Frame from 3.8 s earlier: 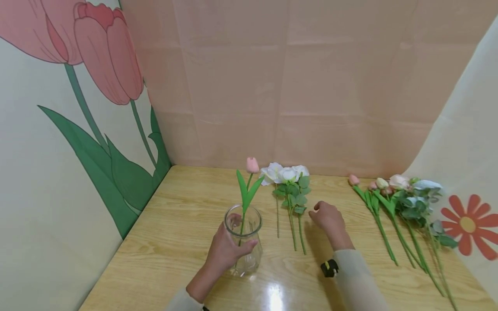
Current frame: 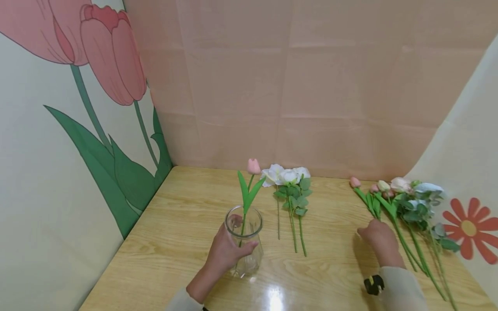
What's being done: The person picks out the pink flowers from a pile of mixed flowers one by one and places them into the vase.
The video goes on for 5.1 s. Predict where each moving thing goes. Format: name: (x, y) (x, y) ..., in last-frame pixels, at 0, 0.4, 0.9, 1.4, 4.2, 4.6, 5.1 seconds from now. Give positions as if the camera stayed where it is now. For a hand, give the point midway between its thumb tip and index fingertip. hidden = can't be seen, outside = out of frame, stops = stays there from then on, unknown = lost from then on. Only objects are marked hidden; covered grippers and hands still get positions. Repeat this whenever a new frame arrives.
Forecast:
pink tulip with green leaves: (375, 215) (375, 215) (375, 215) (375, 215) (364, 204) (358, 200) (354, 197)
right hand: (376, 235) (379, 236) (385, 235) (389, 236) (387, 224) (382, 220) (377, 216)

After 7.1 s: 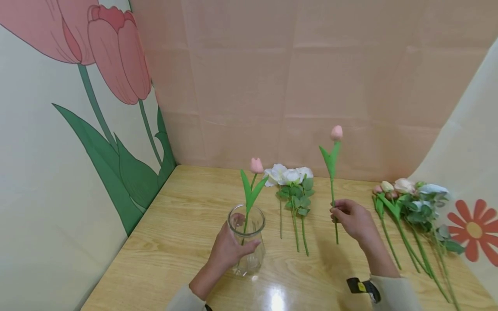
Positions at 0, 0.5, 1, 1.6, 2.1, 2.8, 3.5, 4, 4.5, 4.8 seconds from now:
pink tulip with green leaves: (332, 182) (325, 181) (320, 179) (316, 178) (312, 177) (306, 173) (299, 169) (293, 166) (289, 163) (285, 160)
right hand: (344, 207) (335, 208) (330, 206) (324, 206) (317, 207) (309, 204) (301, 199) (294, 197) (289, 195) (285, 194)

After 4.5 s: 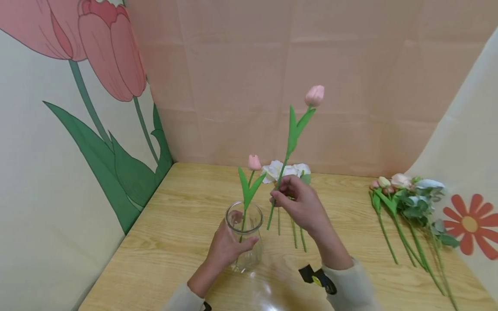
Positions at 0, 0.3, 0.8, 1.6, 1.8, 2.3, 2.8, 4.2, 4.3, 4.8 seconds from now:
pink tulip with green leaves: (286, 160) (282, 158) (276, 157) (271, 157) (269, 158) (261, 164) (254, 171) (238, 205) stops
right hand: (286, 192) (282, 191) (276, 190) (272, 188) (271, 190) (264, 197) (260, 203) (254, 217) stops

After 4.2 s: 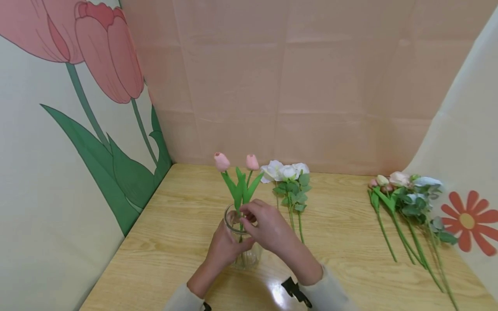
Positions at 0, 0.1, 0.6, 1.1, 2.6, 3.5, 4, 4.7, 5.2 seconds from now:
right hand: (253, 217) (253, 217) (253, 217) (261, 209) (304, 206) (324, 206) (334, 208) (346, 210) (357, 211)

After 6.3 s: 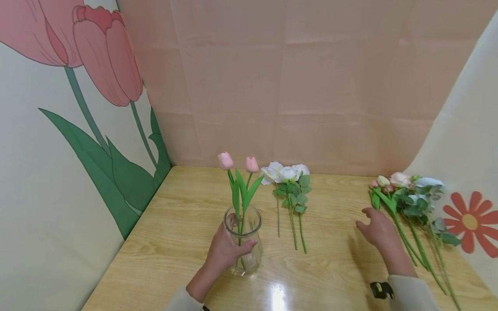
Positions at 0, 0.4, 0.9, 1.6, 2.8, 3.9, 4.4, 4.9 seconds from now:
pink tulip with green leaves: (377, 206) (377, 206) (377, 206) (377, 206) (377, 206) (376, 217) stops
right hand: (373, 216) (378, 217) (383, 219) (390, 222) (397, 228) (395, 231) (395, 229) (390, 224)

